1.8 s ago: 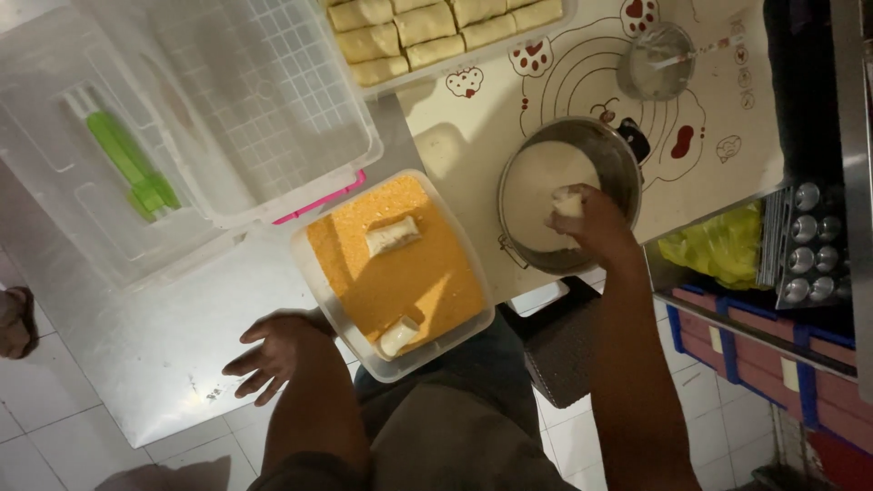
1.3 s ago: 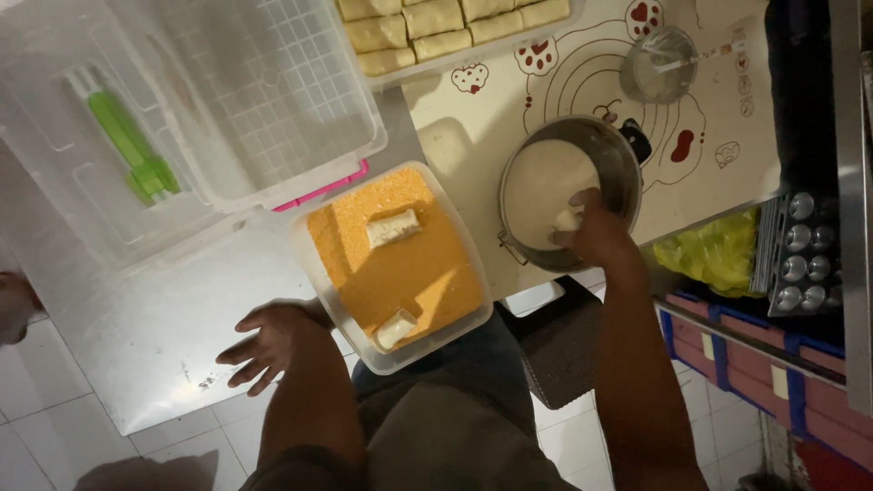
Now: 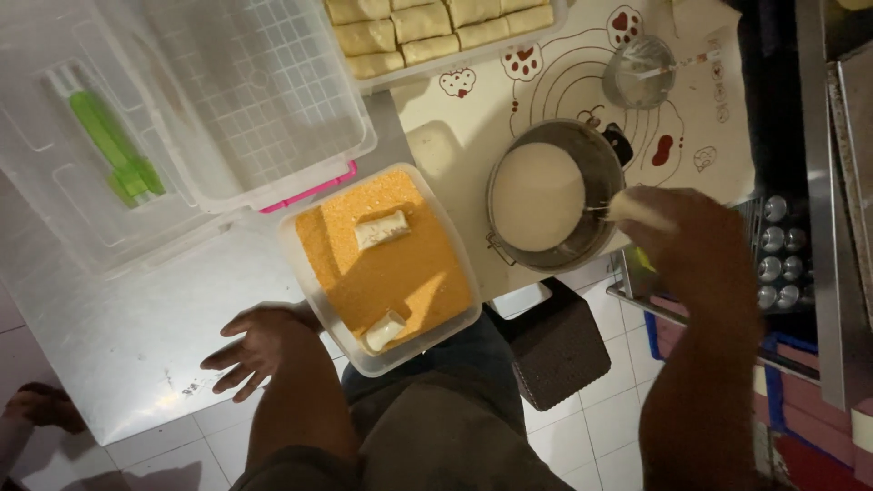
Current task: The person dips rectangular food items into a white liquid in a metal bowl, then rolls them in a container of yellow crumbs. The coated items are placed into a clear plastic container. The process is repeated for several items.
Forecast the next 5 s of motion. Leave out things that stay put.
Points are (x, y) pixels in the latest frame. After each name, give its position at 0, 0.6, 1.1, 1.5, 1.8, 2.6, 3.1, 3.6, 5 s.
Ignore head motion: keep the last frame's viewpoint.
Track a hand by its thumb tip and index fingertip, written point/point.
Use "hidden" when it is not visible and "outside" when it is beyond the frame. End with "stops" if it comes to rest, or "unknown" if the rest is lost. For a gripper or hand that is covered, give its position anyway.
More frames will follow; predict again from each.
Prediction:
pale rectangular spring roll: (636, 211) (614, 193) (619, 183) (568, 208) (566, 210) (572, 205) (367, 281) (394, 272) (392, 271)
left hand: (199, 344)/(176, 382) (215, 336)/(197, 365) (217, 338)/(199, 366) (224, 341)/(202, 362) (189, 351)/(160, 384) (218, 335)/(199, 367) (224, 326)/(209, 354) stops
right hand: (641, 199)/(641, 171) (622, 183)/(624, 158) (610, 185)/(619, 167) (560, 213)/(565, 196) (551, 225)/(552, 207) (539, 255)/(531, 232) (367, 292)/(349, 268) (399, 281)/(390, 253) (523, 214)/(529, 198)

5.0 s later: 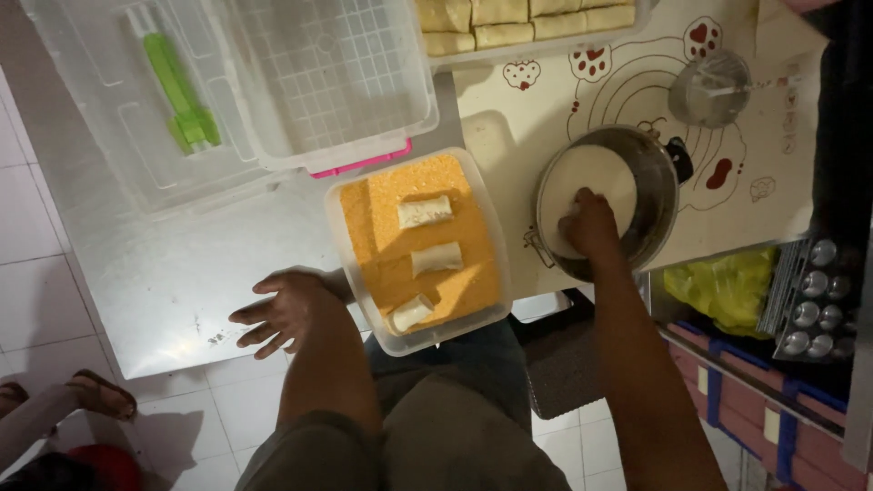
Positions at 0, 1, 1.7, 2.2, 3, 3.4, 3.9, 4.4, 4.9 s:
left hand: (257, 290)/(239, 315) (284, 300)/(271, 302) (447, 278)/(453, 231) (393, 264)/(385, 232) (217, 365)/(228, 381) (227, 380)/(234, 365) (369, 379)/(365, 370) (534, 310)/(529, 291) (498, 301)/(502, 282)
right hand: (567, 219)/(576, 205) (550, 226)/(572, 200) (553, 223)/(577, 194) (573, 229)/(577, 210) (748, 184)/(751, 180) (676, 200)/(664, 195) (611, 198)/(601, 185) (617, 228)/(604, 220) (638, 165)/(629, 164)

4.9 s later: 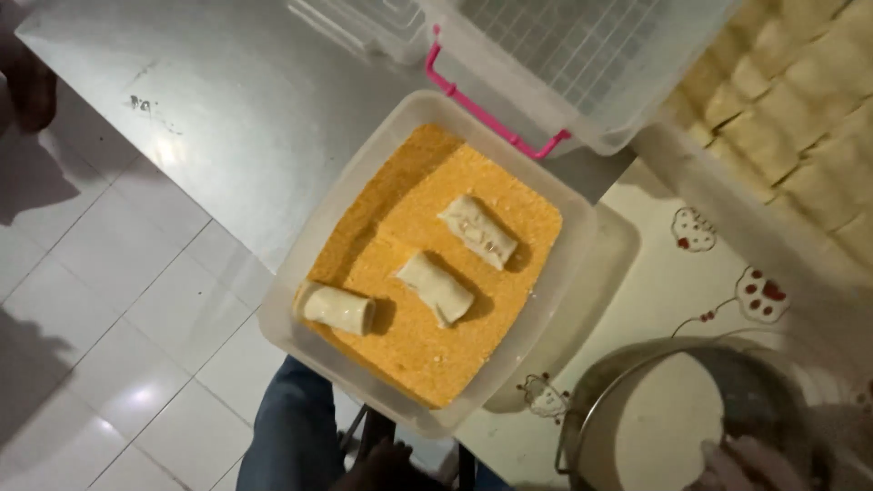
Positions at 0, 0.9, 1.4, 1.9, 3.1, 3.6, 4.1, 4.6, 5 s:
left hand: (415, 414)/(437, 401) outside (461, 161)/(456, 161) (455, 156)/(460, 166) (393, 233)/(405, 205) (401, 220)/(410, 200) (467, 196)/(463, 193) (392, 243)/(431, 191) (380, 252)/(396, 217)
right hand: (722, 454)/(707, 441) (673, 480)/(683, 469) outside/(706, 479) (670, 489)/(689, 480) (618, 438)/(645, 378) (617, 424)/(646, 371) stops

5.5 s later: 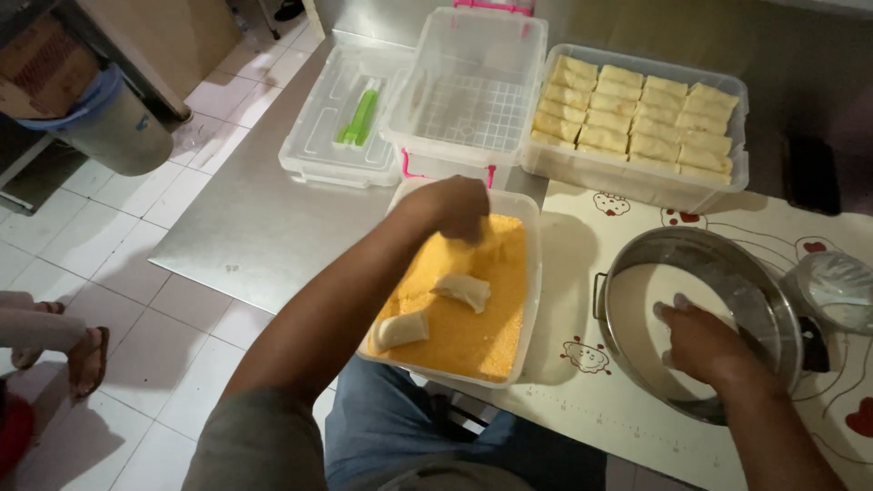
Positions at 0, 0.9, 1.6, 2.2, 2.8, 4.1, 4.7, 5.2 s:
left hand: (472, 238)/(467, 232) (406, 301)/(423, 265) (457, 267)/(471, 250) (441, 251)/(470, 253) (414, 308)/(421, 271) (455, 329)/(487, 281) (447, 324)/(464, 295) (465, 296)/(486, 284)

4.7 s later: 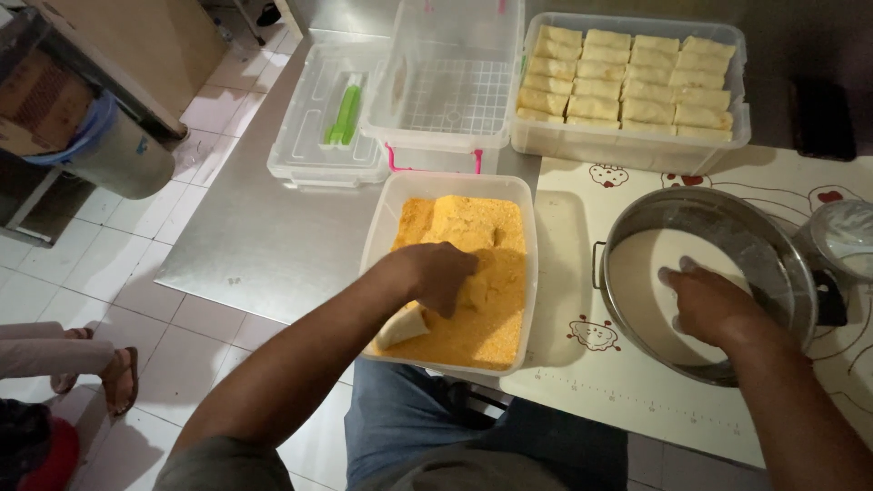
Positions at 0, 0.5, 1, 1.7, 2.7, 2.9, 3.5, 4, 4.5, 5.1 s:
left hand: (448, 315)/(464, 284) (463, 285)/(485, 271) (462, 286)/(490, 272) (461, 321)/(483, 301) (452, 341)/(487, 297) (462, 335)/(496, 288) (485, 293)/(495, 288) (493, 283)/(492, 283) (492, 278)/(488, 273) (470, 278)/(485, 289)

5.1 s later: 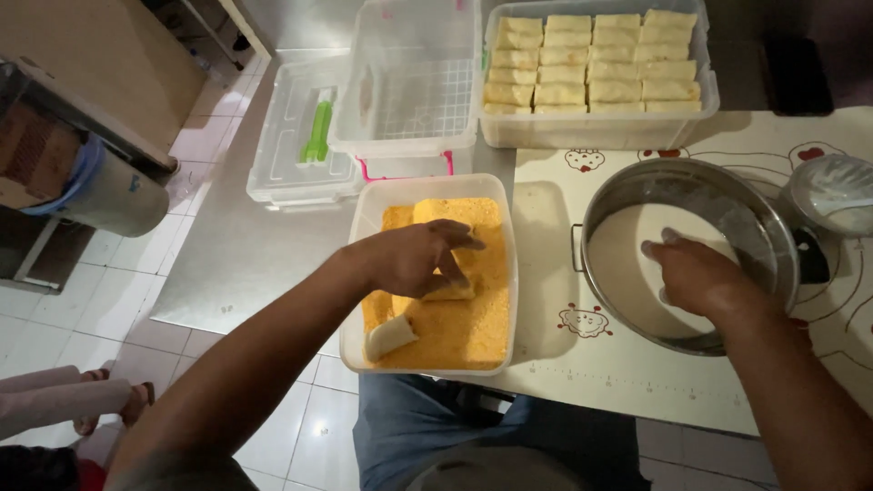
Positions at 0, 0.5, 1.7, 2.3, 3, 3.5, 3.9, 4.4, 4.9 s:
left hand: (449, 281)/(467, 290) (445, 274)/(474, 282) (393, 322)/(407, 277) (389, 261)/(390, 272) (429, 256)/(466, 256) (395, 301)/(404, 279) (395, 284)/(388, 290) (420, 233)/(464, 231) (393, 294)/(415, 233)

